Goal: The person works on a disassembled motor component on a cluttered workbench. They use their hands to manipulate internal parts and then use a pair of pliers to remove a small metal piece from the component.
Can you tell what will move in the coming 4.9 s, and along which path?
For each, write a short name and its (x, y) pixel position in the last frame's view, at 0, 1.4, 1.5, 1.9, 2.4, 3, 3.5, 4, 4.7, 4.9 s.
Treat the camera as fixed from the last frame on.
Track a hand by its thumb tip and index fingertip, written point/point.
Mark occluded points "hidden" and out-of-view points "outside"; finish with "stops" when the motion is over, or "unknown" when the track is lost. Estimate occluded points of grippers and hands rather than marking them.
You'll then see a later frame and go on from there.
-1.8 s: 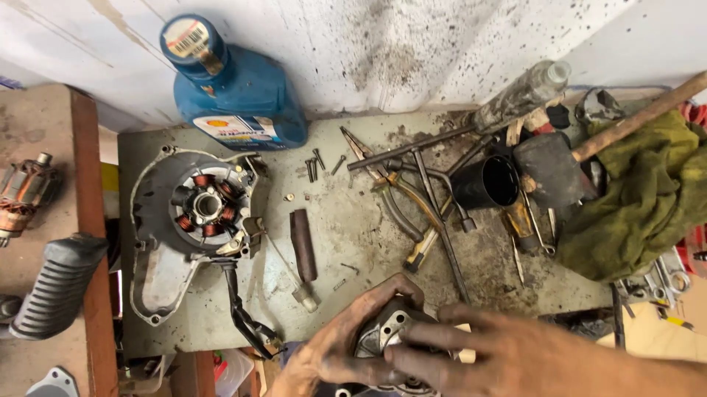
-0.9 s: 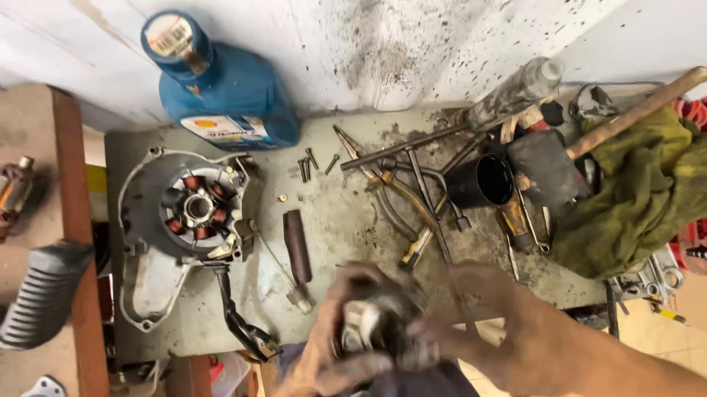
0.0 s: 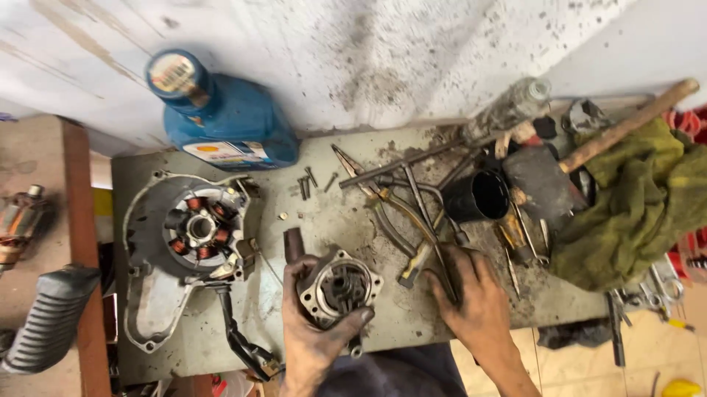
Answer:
grey metal starter motor brush housing: (341, 289) (280, 284) (285, 287) (291, 292) (294, 293) (293, 297) (290, 294) (299, 298) stops
needle-nose pliers with yellow handles: (380, 200) (399, 289) (401, 291) (403, 294) (408, 294) (406, 298) (418, 290) (423, 290) (435, 267) (405, 270)
left hand: (365, 311)/(324, 263) (312, 296)/(258, 260) (318, 296)/(263, 260) (328, 293)/(270, 267) (333, 298)/(275, 267) (330, 298)/(264, 278) (327, 302)/(267, 263) (335, 302)/(277, 274) (310, 327)/(275, 260) (293, 323)/(283, 259)
right hand: (431, 283)/(447, 248) (443, 333)/(438, 297) (444, 337)/(437, 295) (452, 338)/(445, 299) (455, 337)/(452, 301) (453, 337)/(456, 295) (480, 346)/(457, 291) (479, 339)/(469, 296) (479, 326)/(471, 285) (435, 326)/(429, 280)

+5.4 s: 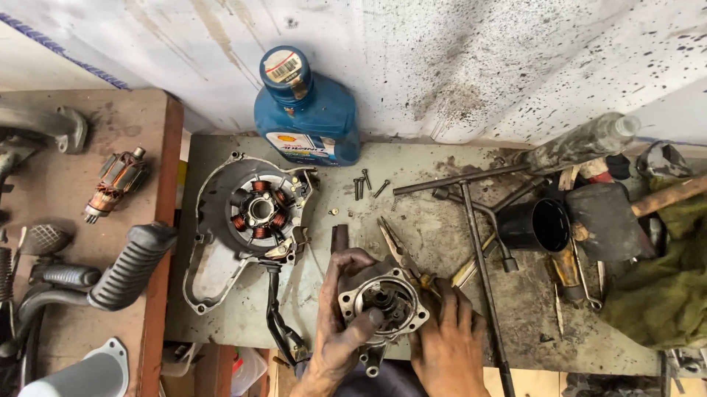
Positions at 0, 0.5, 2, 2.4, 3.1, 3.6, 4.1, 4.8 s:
grey metal starter motor brush housing: (382, 304) (396, 312) (401, 322) (403, 331) (402, 327) (410, 341) (406, 303) (420, 315)
left hand: (375, 318)/(369, 263) (394, 324)/(367, 268) (390, 350)/(369, 281) (393, 357)/(371, 291) (392, 336)/(380, 291) (398, 355)/(393, 305) (388, 324)/(378, 264) (415, 360)/(378, 272)
right hand: (417, 338)/(427, 291) (438, 332)/(443, 286) (426, 355)/(424, 285) (413, 356)/(427, 288) (420, 335)/(423, 286) (426, 350)/(428, 305) (407, 349)/(440, 251) (448, 370)/(446, 265)

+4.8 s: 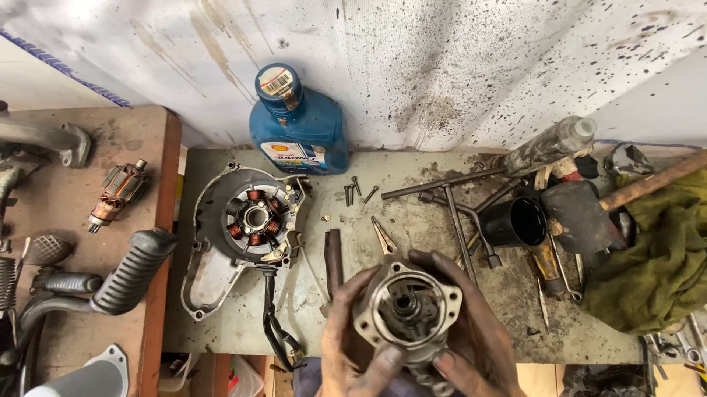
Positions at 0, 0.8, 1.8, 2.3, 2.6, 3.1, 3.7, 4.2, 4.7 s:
grey metal starter motor brush housing: (408, 308) (399, 320) (393, 322) (388, 323) (389, 328) (403, 332) (324, 300) (296, 309) (318, 323)
needle-nose pliers with yellow handles: (389, 245) (389, 245) (389, 245) (389, 245) (389, 245) (389, 245) (389, 245) (397, 262) (405, 247)
small metal spring: hidden hidden hidden hidden hidden hidden hidden (364, 300) (373, 312)
left hand: (404, 348)/(368, 273) (404, 342)/(373, 286) (398, 338)/(389, 292) (389, 344)/(380, 273) (381, 348)/(372, 270) (399, 353)/(398, 291) (316, 315)/(315, 262) (304, 326)/(282, 270) (337, 353)/(306, 279)
right hand: (433, 352)/(430, 263) (420, 318)/(424, 282) (404, 327)/(414, 318) (408, 316)/(412, 312) (415, 326)/(405, 310) (429, 324)/(415, 310) (491, 289)/(495, 270) (411, 326)/(410, 276) (392, 305)/(379, 278)

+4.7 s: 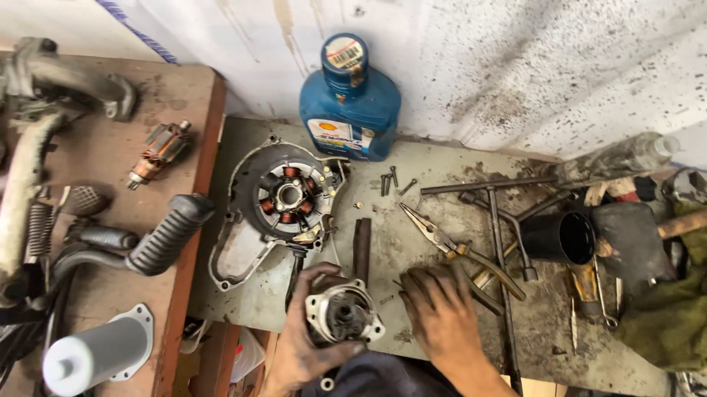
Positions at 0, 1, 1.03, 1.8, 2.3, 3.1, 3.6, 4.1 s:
grey metal starter motor brush housing: (344, 315) (386, 328) (387, 330) (385, 338) (388, 334) (387, 336) (390, 332) (393, 338)
small metal spring: (396, 311) (423, 351) (423, 351) (416, 356) hidden hidden hidden hidden
left hand: (360, 349)/(334, 268) (410, 358)/(376, 289) (411, 358)/(377, 292) (412, 358)/(370, 311) (410, 362)/(372, 299) (406, 367)/(354, 285) (402, 367)/(378, 291) (407, 369)/(379, 296)
right hand: (414, 305)/(405, 276) (441, 359)/(443, 347) (442, 355)/(443, 344) (422, 358)/(431, 354) (426, 356)/(432, 348) (422, 364)/(426, 352) (419, 358)/(419, 342) (416, 365)/(421, 359)

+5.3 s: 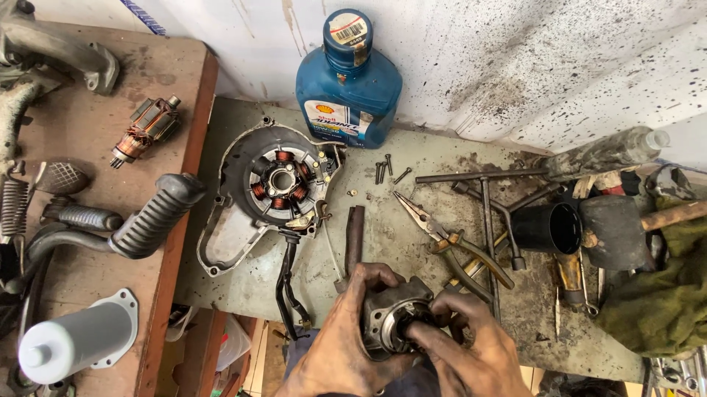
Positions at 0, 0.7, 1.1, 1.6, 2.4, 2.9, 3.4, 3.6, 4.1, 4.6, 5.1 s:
grey metal starter motor brush housing: (398, 321) (399, 328) (403, 331) (409, 334) (413, 335) (415, 335) (414, 337) (414, 336) (413, 333) (410, 327) (408, 323)
left hand: (411, 363)/(395, 280) (407, 362)/(389, 298) (407, 374)/(398, 285) (403, 375)/(411, 284) (402, 369)/(420, 293) (409, 369)/(422, 295) (414, 368)/(427, 299) (409, 364)/(428, 294) (413, 348)/(419, 285) (406, 338)/(418, 291) (402, 337)/(408, 286)
right hand: (427, 348)/(412, 333) (419, 361)/(423, 347) (423, 363)/(418, 349) (425, 354)/(423, 336) (437, 372)/(430, 347) (429, 363)/(428, 345) (430, 354)/(430, 340) (436, 359)/(438, 346) (427, 354)/(436, 344) (431, 349)/(433, 336) (440, 342)/(443, 327)

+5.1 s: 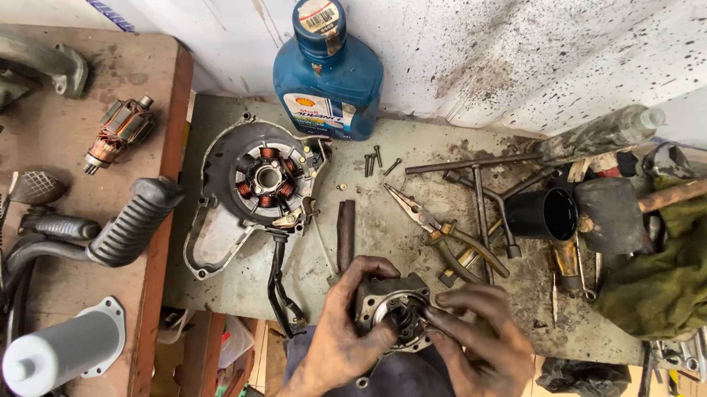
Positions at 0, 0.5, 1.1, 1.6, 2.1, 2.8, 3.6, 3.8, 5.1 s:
grey metal starter motor brush housing: (394, 316) (398, 318) (400, 321) (404, 325) (403, 330) (397, 325) (394, 324) (387, 324) (362, 304)
left hand: (389, 331)/(393, 279) (397, 340)/(398, 285) (402, 340)/(404, 285) (402, 344)/(409, 288) (404, 327)/(408, 292) (399, 328)/(402, 290) (389, 311)/(394, 289) (383, 315)/(390, 293) (343, 294)/(354, 271)
right hand: (429, 334)/(432, 319) (420, 336)/(428, 326) (418, 333)/(421, 322) (425, 341)/(424, 331) (429, 350)/(419, 322) (414, 338)/(417, 318) (401, 327)/(398, 305) (400, 323)/(402, 307) (374, 362)/(390, 273)

